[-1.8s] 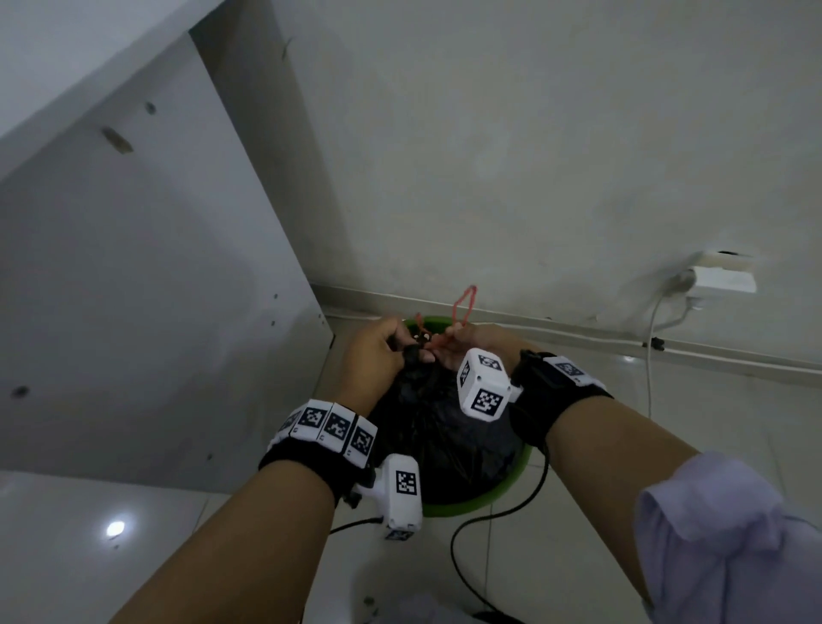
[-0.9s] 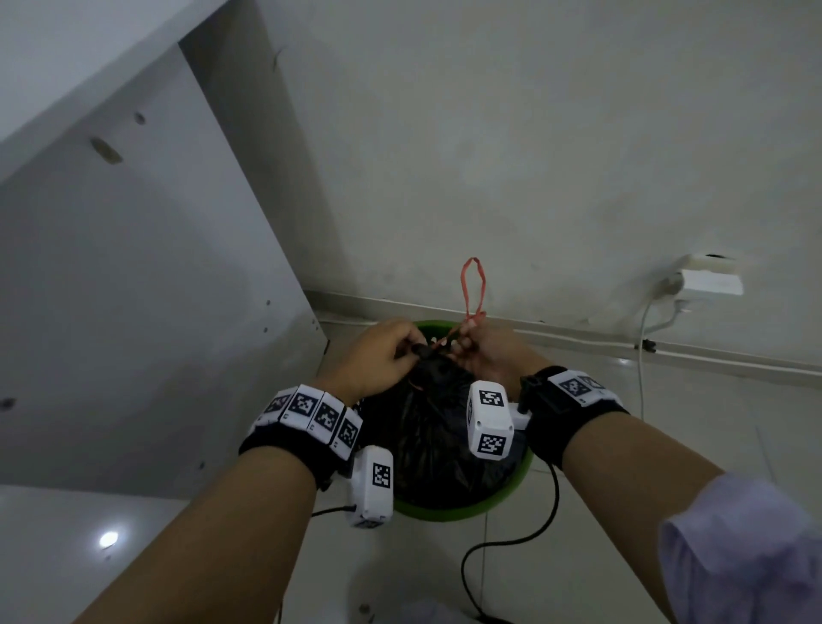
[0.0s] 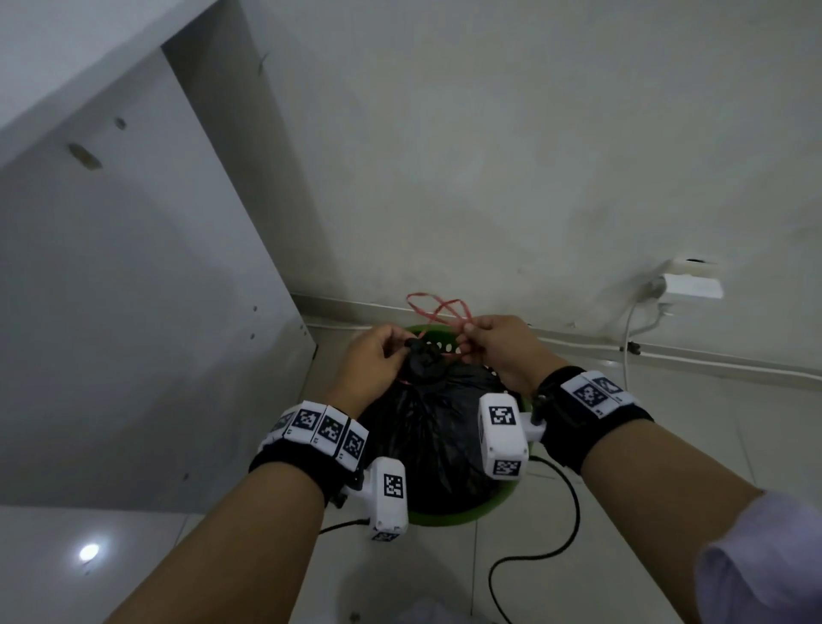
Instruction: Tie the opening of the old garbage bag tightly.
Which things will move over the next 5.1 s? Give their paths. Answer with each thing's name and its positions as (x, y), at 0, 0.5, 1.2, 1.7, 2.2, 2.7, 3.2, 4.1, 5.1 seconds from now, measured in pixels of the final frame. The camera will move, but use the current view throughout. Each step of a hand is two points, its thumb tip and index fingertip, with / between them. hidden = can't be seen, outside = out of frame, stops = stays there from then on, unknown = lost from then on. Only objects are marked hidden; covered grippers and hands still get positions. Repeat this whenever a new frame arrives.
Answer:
full black garbage bag with red drawstring: (434, 431) (439, 431) (433, 415) (434, 415) (434, 417) (427, 415) (425, 421) (435, 402) (448, 420)
left hand: (406, 351)/(415, 345) (404, 347)/(410, 346) (413, 346)/(419, 336) (417, 340)/(419, 331) (423, 341)/(426, 336) (419, 337)/(422, 331) (420, 338)/(427, 334) (405, 293)/(406, 284) (437, 335)/(451, 331)
right hand: (466, 325)/(455, 331) (481, 321)/(478, 320) (438, 340)/(421, 341) (437, 345)/(432, 342) (440, 347)/(439, 336) (414, 340)/(428, 337) (425, 343)/(437, 328) (427, 339)/(416, 330) (476, 267)/(470, 284)

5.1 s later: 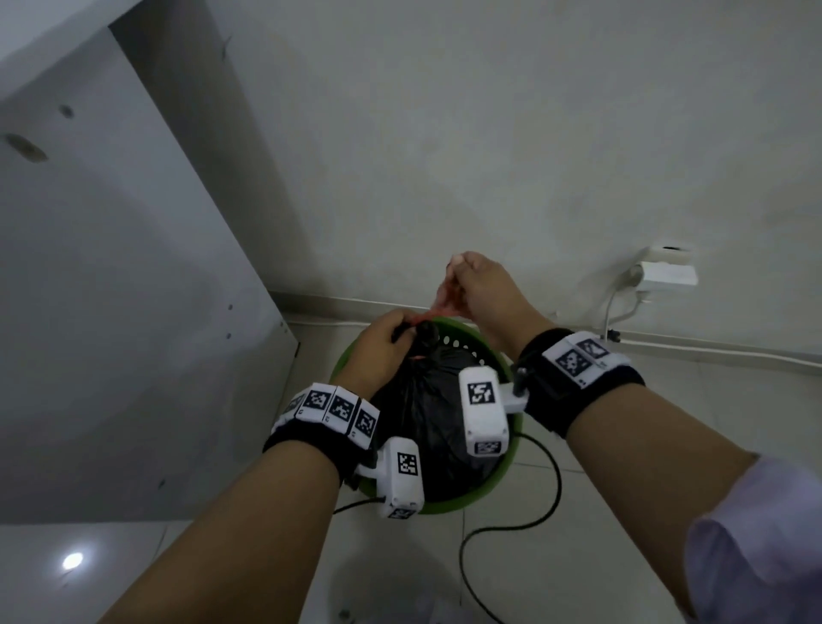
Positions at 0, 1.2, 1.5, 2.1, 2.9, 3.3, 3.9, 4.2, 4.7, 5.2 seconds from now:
full black garbage bag with red drawstring: (430, 414) (430, 424) (426, 423) (417, 420) (420, 415) (434, 425) (404, 422) (405, 431) (416, 432) (428, 427)
left hand: (417, 329)/(431, 324) (433, 364)/(425, 356) (436, 373)/(426, 341) (427, 358)/(416, 324) (413, 358)/(405, 344) (417, 356)/(403, 346) (334, 381)/(323, 367) (332, 395)/(329, 373) (335, 399)/(333, 376) (343, 394)/(342, 375)
right hand: (454, 259)/(449, 276) (448, 281)/(447, 305) (452, 286)/(446, 302) (431, 320)/(436, 323) (427, 326)/(420, 325) (402, 399)/(417, 329) (400, 378)/(429, 376) (419, 368)/(423, 371) (456, 347)/(449, 348) (472, 353)/(459, 348)

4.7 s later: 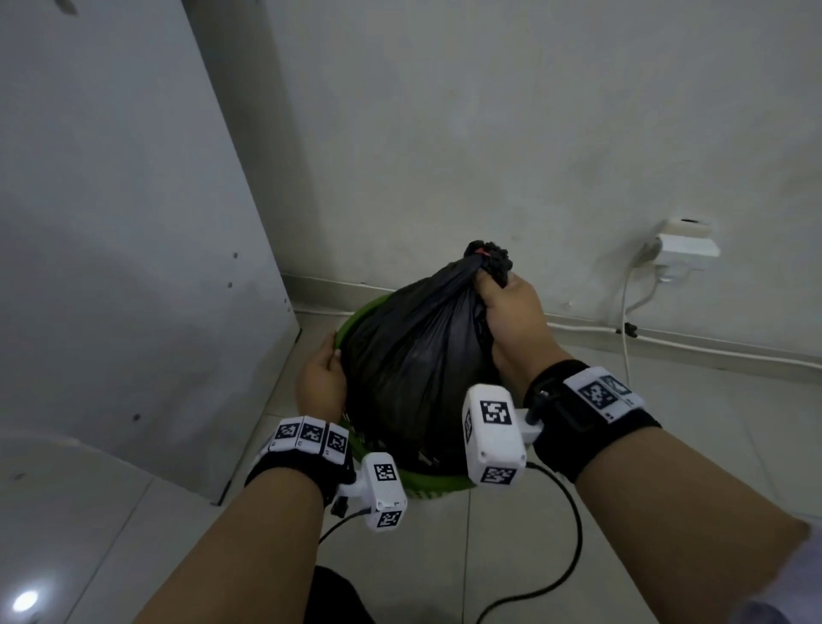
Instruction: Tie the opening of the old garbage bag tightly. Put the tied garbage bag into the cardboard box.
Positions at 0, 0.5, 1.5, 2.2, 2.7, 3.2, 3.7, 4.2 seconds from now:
full black garbage bag with red drawstring: (421, 367) (435, 362) (433, 308) (453, 365) hidden hidden hidden hidden
left hand: (335, 353)/(335, 332) (343, 350)/(344, 333) (318, 301)/(365, 309) (226, 293)/(347, 347) unknown
right hand: (469, 270)/(462, 276) (486, 273)/(472, 276) (553, 149)/(518, 151) outside unknown

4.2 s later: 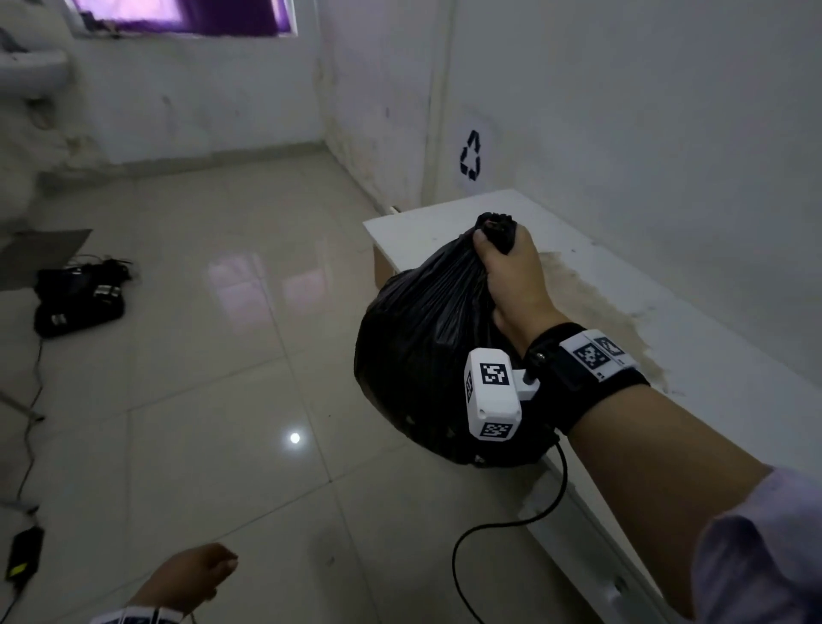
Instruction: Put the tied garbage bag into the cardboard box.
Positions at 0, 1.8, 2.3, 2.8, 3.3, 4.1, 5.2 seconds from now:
full black garbage bag with red drawstring: (434, 354) hidden (364, 159) (392, 179) (406, 231) (402, 255) (411, 257)

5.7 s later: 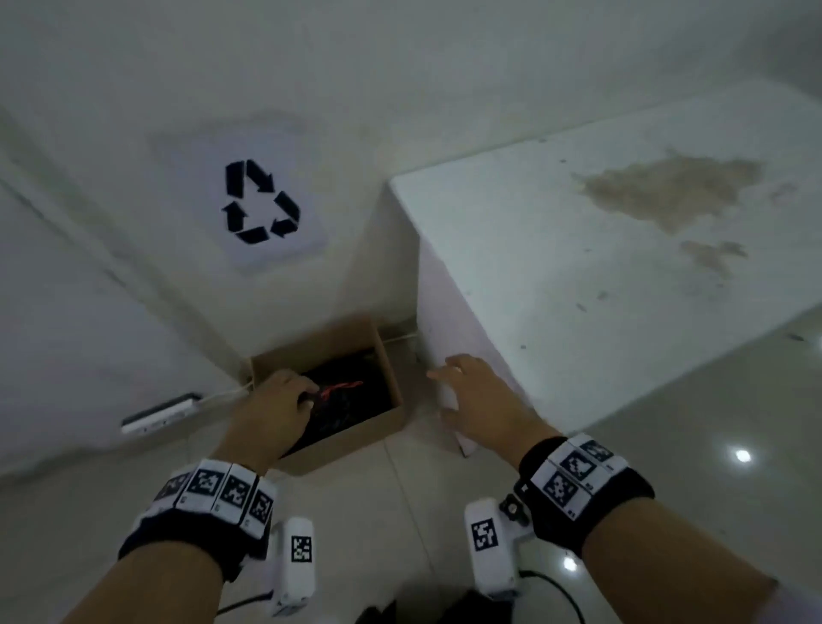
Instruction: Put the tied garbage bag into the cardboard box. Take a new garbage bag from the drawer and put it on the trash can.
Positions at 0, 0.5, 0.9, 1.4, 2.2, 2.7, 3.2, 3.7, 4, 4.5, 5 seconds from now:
left hand: (303, 400)/(312, 389) (626, 339)/(599, 296) (795, 323)/(767, 280) outside/(817, 228) outside outside outside outside outside outside outside
right hand: (439, 410)/(430, 369) (817, 417)/outside outside outside outside outside outside outside outside outside outside

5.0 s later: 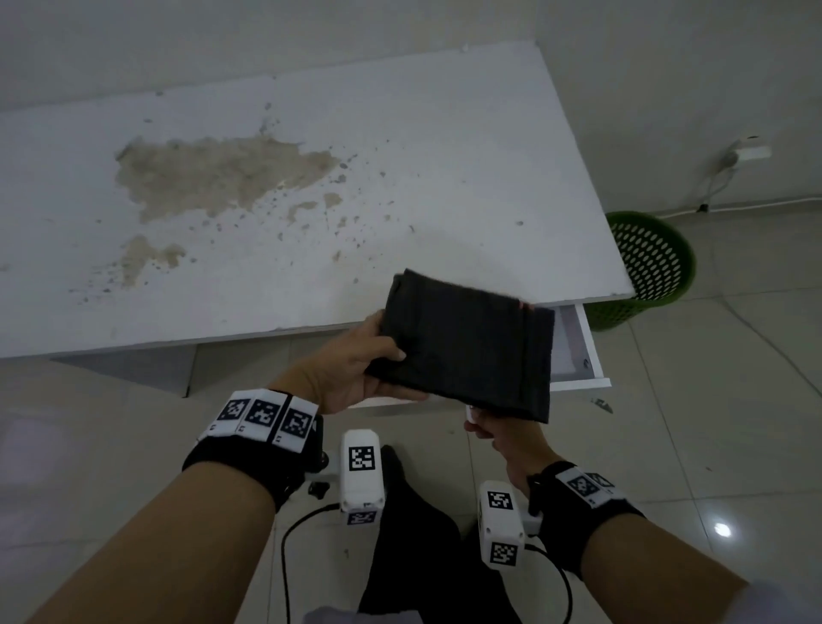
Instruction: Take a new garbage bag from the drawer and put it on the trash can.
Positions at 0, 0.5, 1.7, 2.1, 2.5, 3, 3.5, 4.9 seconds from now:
white desk drawer: (568, 358) (480, 353) (468, 319) (468, 319) (468, 319) hidden hidden hidden
new folded black garbage bag: (465, 345) (441, 274) (422, 246) (527, 195) (640, 49) outside outside outside
left hand: (409, 357)/(422, 314) (397, 286)/(372, 242) (418, 276)/(432, 252) (489, 226)/(516, 188) outside outside outside outside
right hand: (474, 413)/(474, 411) (475, 398)/(474, 399) (493, 318)/(480, 328) (567, 170)/(550, 182) (695, 28)/outside outside outside outside

